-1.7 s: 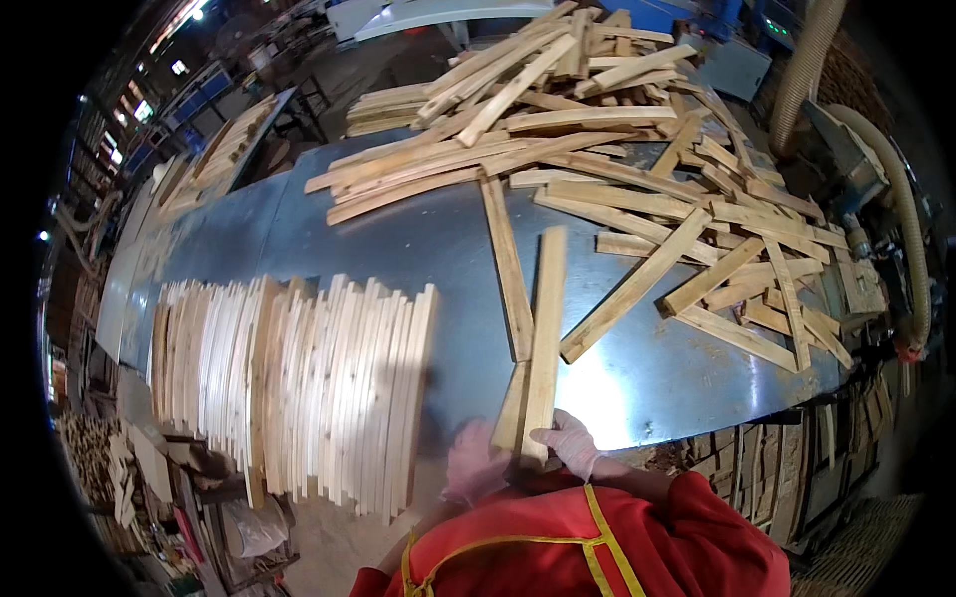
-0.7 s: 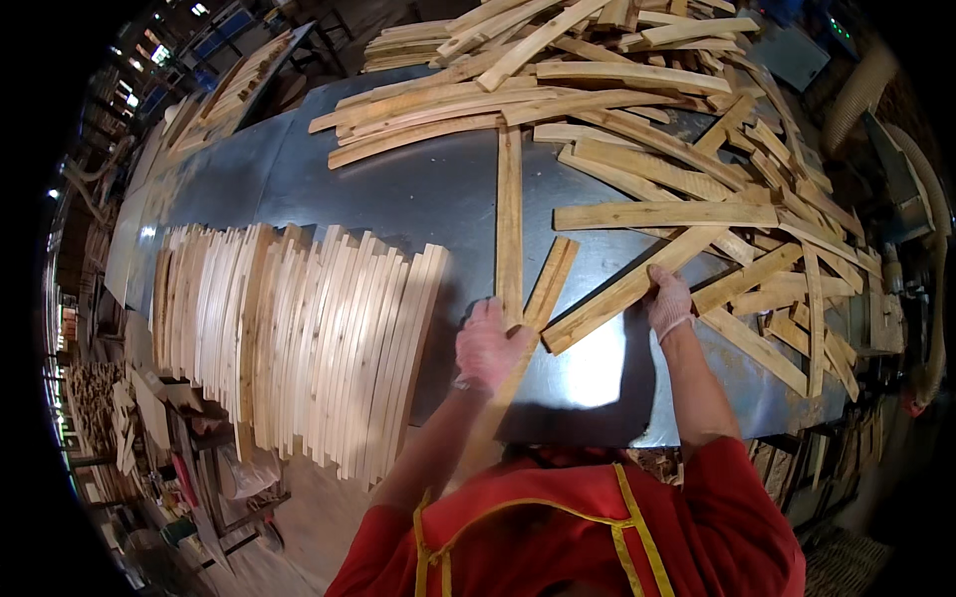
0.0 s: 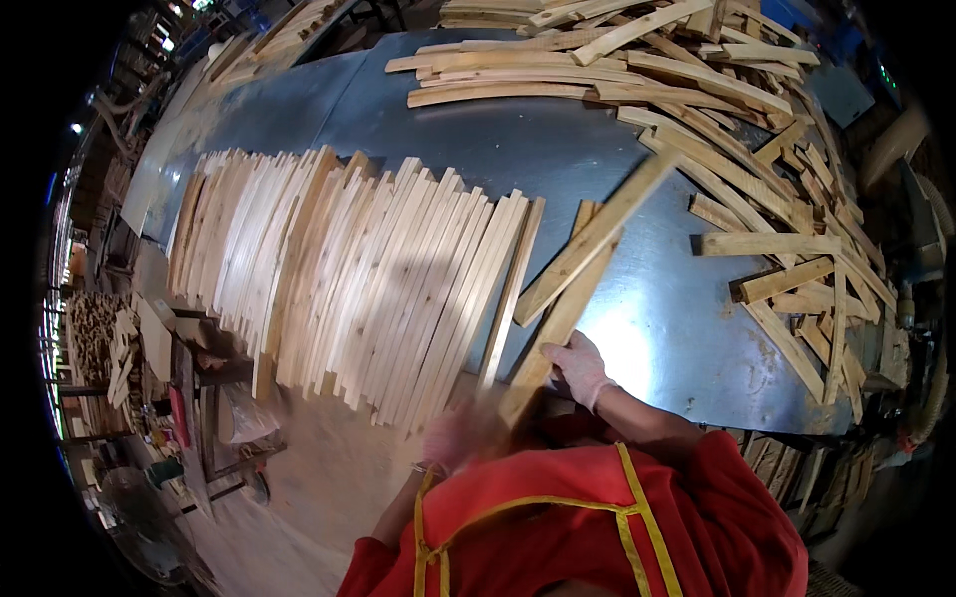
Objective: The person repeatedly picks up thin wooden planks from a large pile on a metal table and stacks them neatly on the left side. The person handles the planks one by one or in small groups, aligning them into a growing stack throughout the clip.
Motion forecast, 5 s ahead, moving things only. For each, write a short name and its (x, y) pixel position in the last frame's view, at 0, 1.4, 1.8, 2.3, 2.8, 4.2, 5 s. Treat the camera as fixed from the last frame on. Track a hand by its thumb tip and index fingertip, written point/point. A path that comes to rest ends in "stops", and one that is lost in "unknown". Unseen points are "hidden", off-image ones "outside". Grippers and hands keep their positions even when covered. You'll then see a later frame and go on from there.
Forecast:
golden wooden plank: (550, 318) (552, 301) (512, 311) hidden hidden hidden hidden
knotty wooden plank: (560, 325) (584, 313) (523, 312) hidden hidden hidden hidden
wide pale wooden plank: (597, 239) (597, 239) (597, 239) (658, 242) (648, 257) (530, 316) hidden
tan wooden plank: hidden (782, 200) (782, 200) (782, 200) (766, 205) (542, 322) hidden
pale wooden plank: (836, 328) (836, 328) (836, 328) (836, 328) (836, 328) (773, 288) (542, 315)
light wooden plank: hidden hidden hidden (854, 274) (854, 274) (854, 274) (717, 205)
left hand: (476, 427)/(470, 396) (535, 394)/(527, 363) (522, 403)/(520, 367) (587, 365)/(582, 321) (596, 361)/(592, 337) (652, 387)/(648, 353) (527, 369)/(524, 356)
right hand: (545, 349)/(548, 343) (571, 326)/(585, 308) (533, 324)/(537, 303) (653, 264)/(660, 250) (744, 287)/(756, 273) (761, 307)/(770, 286) (771, 239)/(768, 212)

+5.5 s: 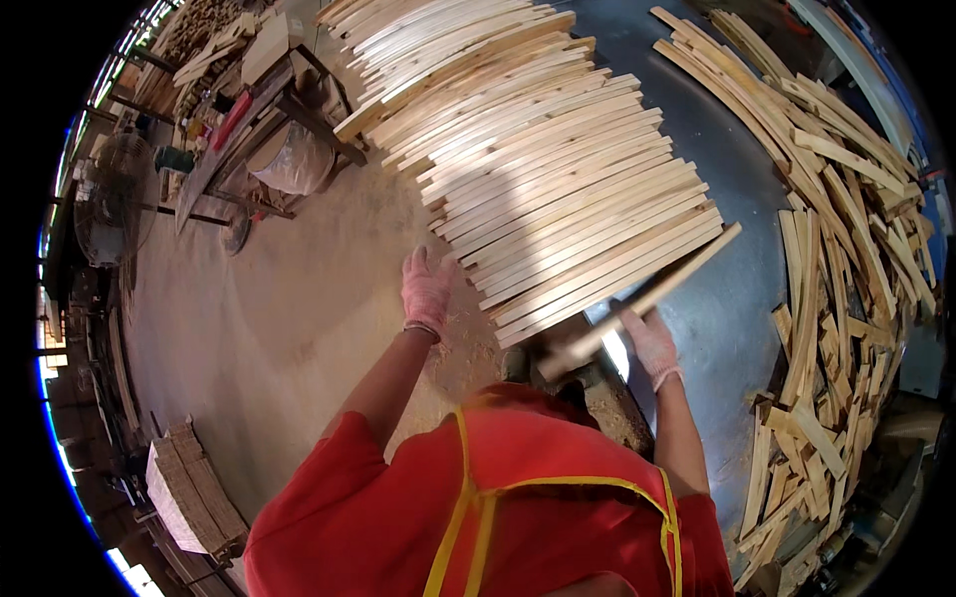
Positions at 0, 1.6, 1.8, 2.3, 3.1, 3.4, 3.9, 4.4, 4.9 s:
light wooden plank: (642, 298) (624, 288) (624, 288) hidden hidden hidden hidden hidden hidden
thin wooden plank: hidden (674, 322) (639, 287) (620, 274) (620, 274) (620, 274) (620, 274) (620, 274) hidden
brown-sided wooden plank: hidden hidden (606, 253) (646, 230) (529, 120) (517, 133) stops
yellowish wooden plank: hidden hidden hidden hidden (545, 118) (568, 138) (834, 189) hidden hidden
reddish wooden plank: hidden (780, 292) (780, 292) (780, 292) (681, 305) (635, 282) (635, 282) (635, 282) hidden
pale wooden plank: hidden (776, 384) (776, 384) (776, 384) (776, 384) (776, 384) (788, 341) (797, 300) (629, 285)
left hand: (450, 260)/(424, 245) (487, 295)/(494, 306) (516, 283)/(517, 291) (574, 302)/(564, 267) (486, 194)/(505, 161) (510, 205)/(529, 171) (554, 284)/(560, 240) (546, 317)/(553, 278) (461, 303)/(452, 275)
right hand: (627, 313)/(631, 314) (668, 318)/(694, 305) (608, 285)/(650, 283) (601, 276)/(627, 267) (653, 333)/(672, 317) (582, 335)/(584, 314) (769, 258)/(774, 250) (741, 382)/(770, 372) (619, 296)/(623, 288)

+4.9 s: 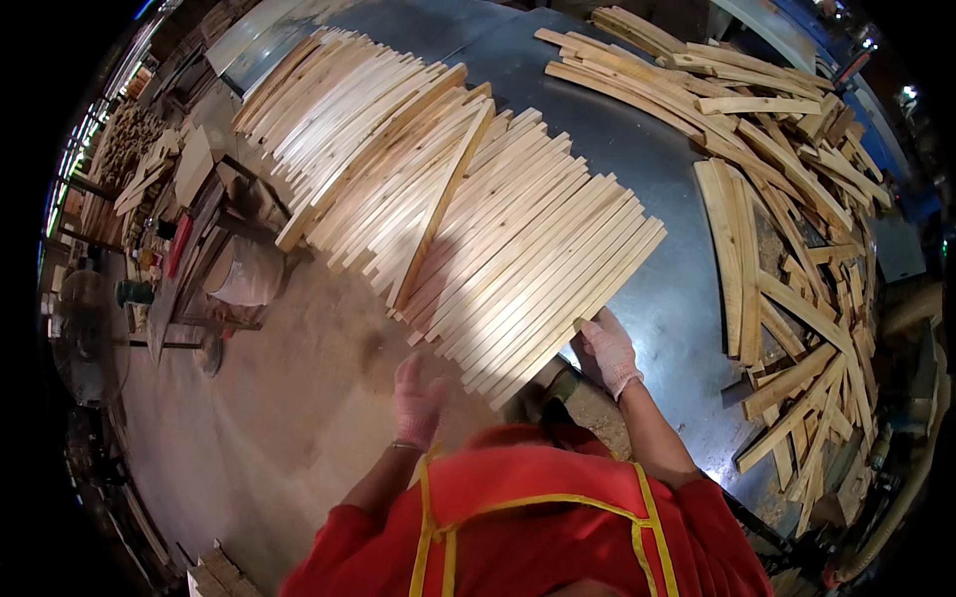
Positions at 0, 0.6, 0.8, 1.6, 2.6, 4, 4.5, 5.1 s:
brown-sided wooden plank: (444, 201) (444, 201) (444, 201) (444, 201) (444, 201) (445, 181) hidden hidden
bundle of aligned planks: (550, 291) (602, 308) (597, 299) (736, 216) (556, 292) (561, 269) (554, 252) (475, 161)
left hand: (439, 374)/(423, 351) (513, 361)/(505, 340) (556, 284)/(526, 278) (649, 238)/(620, 167) (471, 386)/(474, 393) (441, 238)/(430, 207) (477, 249)/(478, 224) (404, 165)/(402, 139)
right hand: (581, 322)/(584, 312) (647, 297)/(665, 289) (646, 291)/(656, 285) (750, 272)/(770, 248) (589, 331)/(618, 305) (566, 306)/(588, 304) (581, 287)/(584, 314) (483, 196)/(488, 205)

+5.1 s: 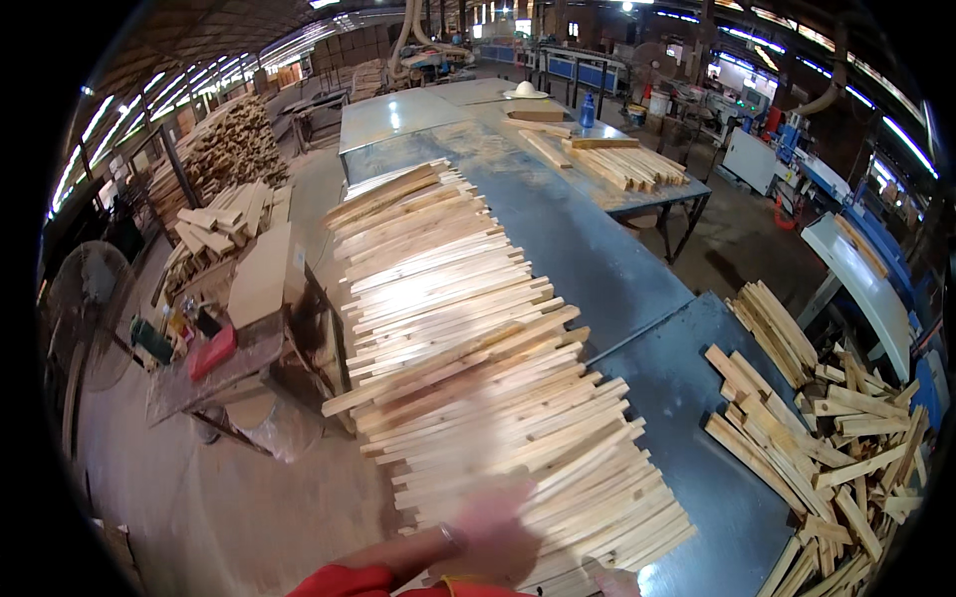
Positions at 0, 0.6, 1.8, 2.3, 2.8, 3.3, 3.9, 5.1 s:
bundle of aligned planks: (600, 530) (530, 489) (530, 489) hidden hidden hidden hidden hidden
light wooden plank: hidden hidden (632, 567) (552, 540) stops
left hand: (524, 509)/(533, 476) (469, 461)/(489, 421) (596, 589)/(600, 562) (570, 575)/(605, 553) outside outside outside outside
right hand: (593, 572)/(590, 567) (615, 549)/(632, 532) outside unknown

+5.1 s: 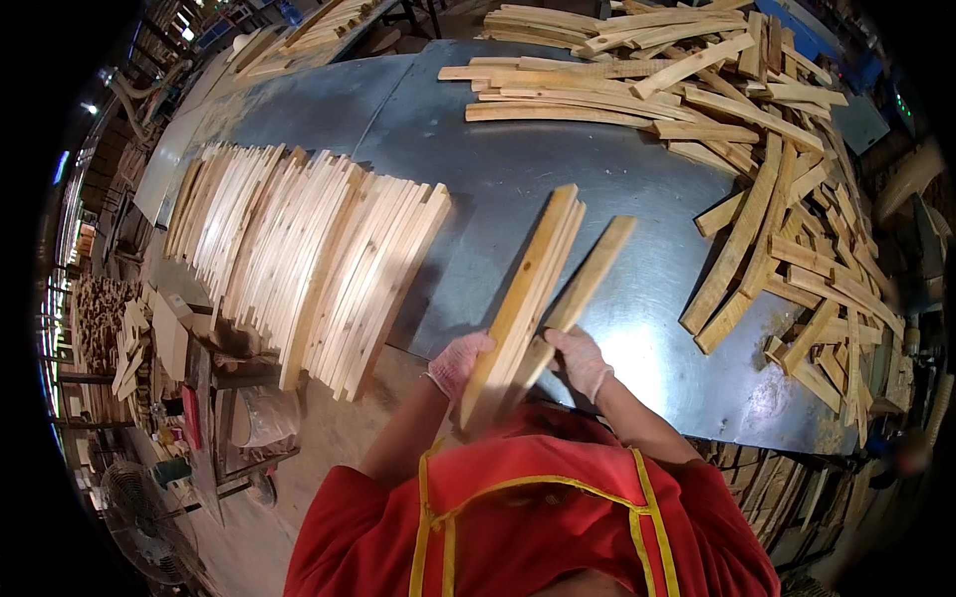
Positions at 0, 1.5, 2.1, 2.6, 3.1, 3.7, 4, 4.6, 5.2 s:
smooth wooden plank: (571, 306) (605, 259) (453, 289) (469, 286) (469, 286) hidden hidden hidden hidden
wide pale wooden plank: hidden (854, 272) (854, 272) (757, 235) (682, 284) (461, 284) (448, 298) hidden hidden
rough golden plank: (739, 239) (739, 239) (739, 239) (739, 239) (739, 239) (739, 239) (739, 239) (668, 292) (574, 285)
golden knotty plank: hidden (776, 222) (776, 222) (776, 222) (730, 238) (617, 306) (611, 295) (578, 246) (526, 270)
yellow wooden plank: hidden (742, 293) (742, 293) (742, 293) (742, 293) (742, 293) (742, 293) (589, 266) (537, 289)
left hand: (492, 351)/(511, 340) (560, 310)/(559, 299) (484, 316)/(477, 279) (706, 228)/(708, 184) (632, 320)/(625, 289) (437, 324)/(431, 292) (556, 345)/(537, 303) (539, 323)/(540, 298) (500, 360)/(483, 318)
right hand: (547, 334)/(544, 334) (606, 320)/(609, 304) (734, 332)/(732, 326) (761, 270)/(766, 276) (669, 299)/(672, 288) (589, 362)/(587, 359) (738, 283)/(741, 287) (617, 328)/(616, 322) (611, 333)/(608, 318)

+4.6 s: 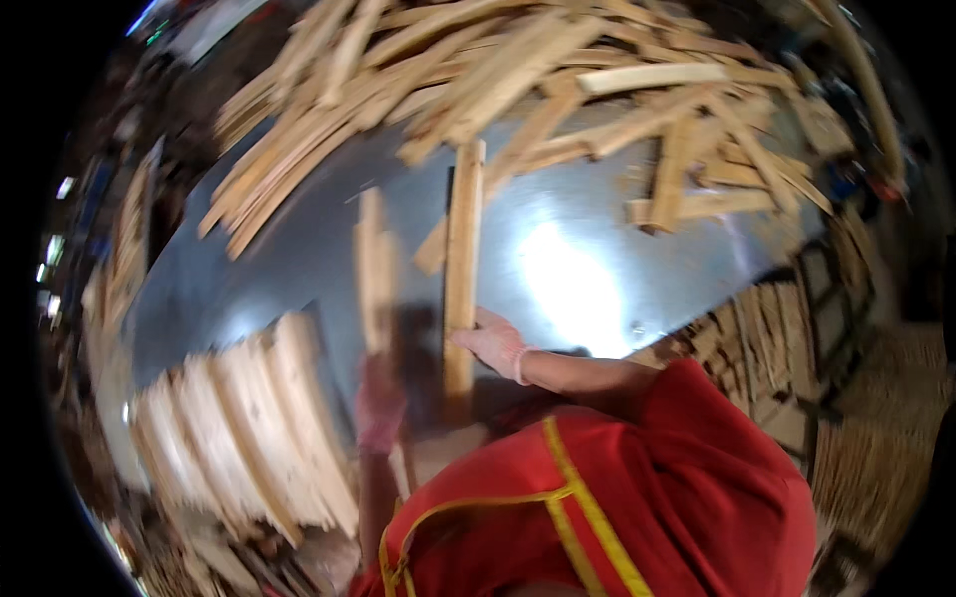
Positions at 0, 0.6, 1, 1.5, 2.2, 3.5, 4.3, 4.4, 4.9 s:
rough golden plank: (463, 276) (365, 352) (365, 352) (392, 351) hidden hidden hidden hidden hidden
golden knotty plank: (375, 291) (352, 346) (319, 368) (320, 381) hidden hidden hidden hidden hidden
yellow wooden plank: (388, 306) (370, 354) (338, 372) (340, 401) hidden hidden hidden hidden hidden
long tan wooden plank: (503, 172) (503, 172) (493, 184) (418, 348) (350, 393) (356, 413) hidden hidden hidden
brown wooden plank: (672, 172) (672, 172) (672, 172) (672, 172) (676, 175) (542, 252) (372, 385) (352, 394) hidden
pair of pale wooden planks: hidden (665, 100) (665, 100) (665, 100) (665, 100) (530, 207) (382, 365) (363, 373) (348, 337)
left hand: (394, 378)/(385, 353) (394, 424)/(358, 402) (364, 436)/(329, 425) (423, 422)/(403, 397) (396, 387)/(370, 365) (521, 332)/(503, 301) (412, 427)/(372, 410) (387, 431)/(343, 418) (450, 146)/(424, 117)
right hand: (455, 335)/(457, 325) (454, 342)/(452, 323) (494, 188)/(500, 190) (432, 392)/(435, 373) (664, 181)/(685, 182) (572, 234)/(547, 190) (526, 252)/(521, 233) (556, 194)/(556, 183) (521, 96)/(531, 95)

